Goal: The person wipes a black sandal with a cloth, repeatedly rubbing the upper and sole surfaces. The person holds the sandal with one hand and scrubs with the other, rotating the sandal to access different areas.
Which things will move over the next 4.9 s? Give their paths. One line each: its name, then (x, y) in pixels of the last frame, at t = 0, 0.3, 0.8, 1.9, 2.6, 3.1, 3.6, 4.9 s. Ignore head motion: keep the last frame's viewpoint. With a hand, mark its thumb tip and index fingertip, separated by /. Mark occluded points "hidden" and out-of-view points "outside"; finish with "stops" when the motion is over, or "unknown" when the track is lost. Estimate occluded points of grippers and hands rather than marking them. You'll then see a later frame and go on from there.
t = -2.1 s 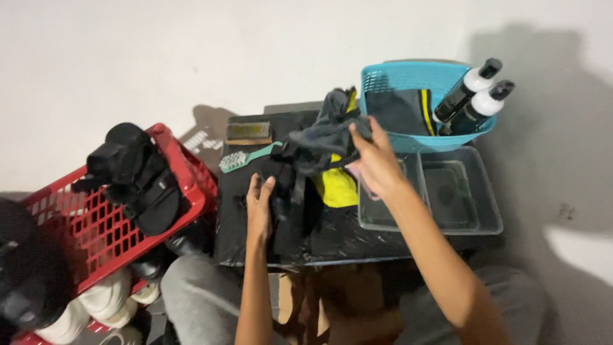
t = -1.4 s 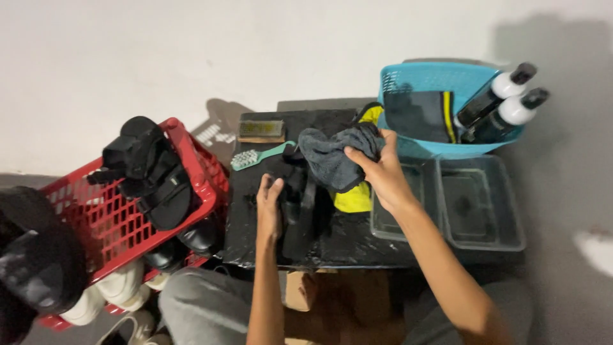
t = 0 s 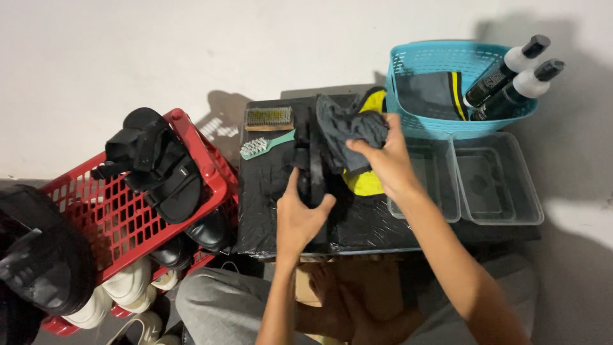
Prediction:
black sandal: (308, 177) (314, 177) (320, 184) stops
grey and yellow cloth: (352, 129) (360, 98) (325, 121) (323, 136) (317, 136) (336, 146) (330, 150) (330, 164)
left hand: (329, 198)/(293, 167) (313, 194)/(296, 170) (325, 198)/(296, 177) (324, 204)/(299, 181) (326, 211)/(298, 189) (327, 208)/(296, 186) (319, 209)/(289, 187) (325, 213)/(303, 189)
right hand: (343, 142)/(369, 124) (361, 114)/(389, 65) (329, 136)/(334, 110) (319, 171)/(331, 130) (317, 157)/(309, 127) (315, 153)/(331, 112) (331, 178)/(325, 132) (332, 176)/(322, 140)

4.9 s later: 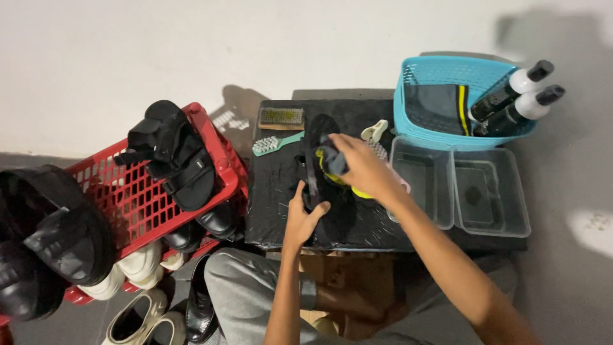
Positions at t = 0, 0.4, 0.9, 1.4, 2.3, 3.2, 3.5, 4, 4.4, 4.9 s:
grey and yellow cloth: (334, 161) (324, 166) (324, 150) (333, 154) (327, 160) (324, 162) (328, 127) (330, 157) (334, 117) (322, 149)
left hand: (326, 208)/(306, 183) (321, 207)/(302, 184) (324, 210)/(300, 188) (326, 206)/(301, 183) (321, 210)/(300, 185) (318, 208)/(303, 182) (318, 208)/(302, 183) (318, 205)/(305, 177) (317, 203)/(298, 178) (316, 199)/(296, 175)
right hand: (336, 173)/(329, 136) (322, 186)/(309, 142) (325, 164)/(314, 129) (312, 181)/(326, 136) (335, 176)/(320, 152) (344, 178)/(323, 165) (340, 146)/(324, 117) (330, 178)/(324, 156) (325, 110)/(334, 107) (323, 163)/(328, 139)

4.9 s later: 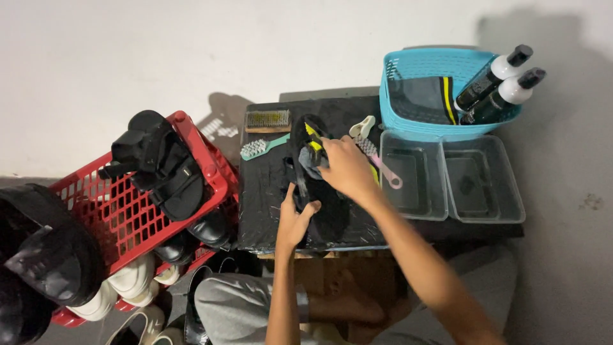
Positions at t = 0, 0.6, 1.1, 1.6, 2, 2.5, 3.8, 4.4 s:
grey and yellow cloth: (317, 153) (324, 111) (318, 122) (318, 153) (315, 134) (316, 138) (321, 126) (314, 156)
left hand: (314, 203)/(293, 181) (317, 200)/(296, 175) (319, 201)/(295, 179) (321, 196)/(299, 171) (319, 193)/(293, 173) (321, 196)/(297, 171) (314, 193)/(292, 168) (311, 194)/(296, 166)
right hand: (319, 167)/(323, 143) (321, 128)/(331, 103) (324, 145)/(330, 115) (325, 175)/(337, 169) (327, 165)/(323, 135) (309, 154)/(297, 105) (307, 127)/(329, 122) (319, 163)/(300, 137)

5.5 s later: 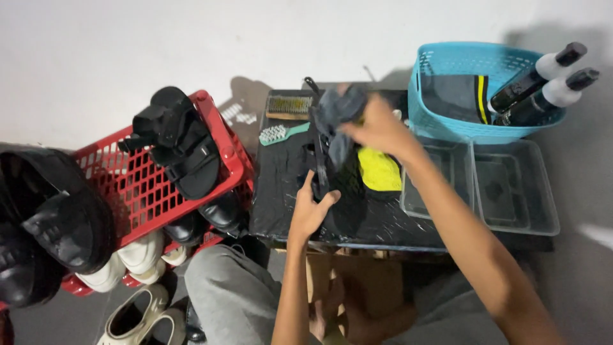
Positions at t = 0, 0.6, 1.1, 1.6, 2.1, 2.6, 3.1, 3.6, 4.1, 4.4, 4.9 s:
grey and yellow cloth: (339, 118) (339, 143) (342, 172) (344, 176) (343, 135) (359, 156) (354, 150) (354, 115) (349, 123) (353, 126) (353, 150)
left hand: (337, 198)/(318, 172) (333, 196)/(320, 171) (346, 193)/(325, 166) (356, 199)/(341, 168) (347, 195)/(320, 165) (342, 197)/(321, 161) (344, 197)/(324, 163) (345, 193)/(317, 165) (337, 195)/(316, 163) (339, 196)/(319, 163) (339, 197)/(318, 167)
right hand: (333, 134)/(332, 109) (339, 167)/(342, 146) (351, 202)/(341, 136) (339, 181)/(338, 149) (327, 129)/(335, 110) (345, 153)/(343, 137) (340, 147)/(341, 130) (351, 151)/(366, 84) (360, 135)/(365, 117) (345, 162)/(357, 98) (351, 158)/(346, 141)

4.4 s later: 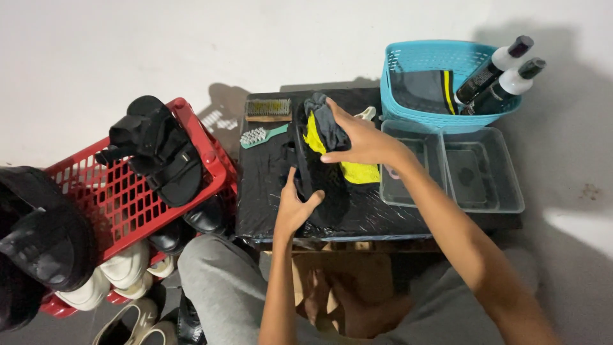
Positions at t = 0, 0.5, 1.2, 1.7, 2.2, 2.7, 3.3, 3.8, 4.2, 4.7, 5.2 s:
grey and yellow cloth: (324, 126) (327, 149) (321, 126) (329, 111) (323, 143) (319, 147) (321, 127) (324, 116) (326, 152) (322, 132) (324, 139)
left hand: (318, 195)/(296, 164) (318, 196)/(296, 168) (305, 195)/(288, 166) (314, 193)/(290, 164) (310, 196)/(291, 166) (312, 197)/(291, 167) (308, 199)/(285, 167) stops
right hand: (318, 161)/(325, 98) (325, 157)/(320, 140) (313, 140)/(308, 104) (322, 114)/(328, 100) (317, 156)/(332, 147) (312, 161)/(318, 146) (313, 146)/(307, 109) (316, 118)/(314, 78) (319, 151)/(307, 138) (308, 135)/(303, 105) (307, 139)/(309, 118)

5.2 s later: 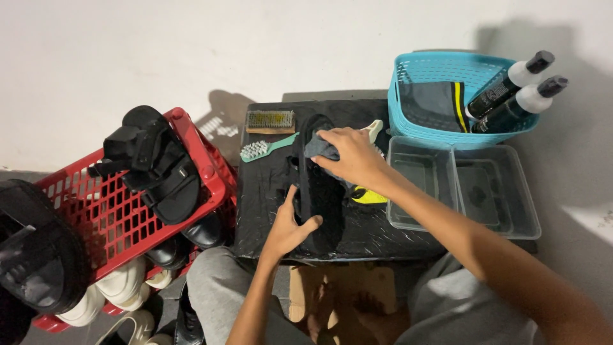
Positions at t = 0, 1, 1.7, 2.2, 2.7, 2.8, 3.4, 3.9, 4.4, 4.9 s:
grey and yellow cloth: (334, 158) (326, 143) (331, 167) (334, 162) (335, 159) (336, 157) (333, 158) (334, 155) stops
left hand: (319, 220)/(291, 185) (315, 220)/(292, 185) (317, 221)/(292, 185) (315, 221)/(292, 184) (313, 222)/(292, 185) (314, 221)/(292, 184) (321, 215)/(293, 180) (318, 214)/(293, 181) (323, 210)/(292, 181) (308, 174)/(290, 181)
right hand: (315, 158)/(318, 134) (325, 164)/(304, 132) (327, 174)/(316, 153) (339, 165)/(312, 149) (345, 163)/(310, 152) (348, 160)/(313, 146) (345, 156)/(310, 137) (338, 148)/(318, 123) (333, 156)/(306, 133) (335, 146)/(314, 119)

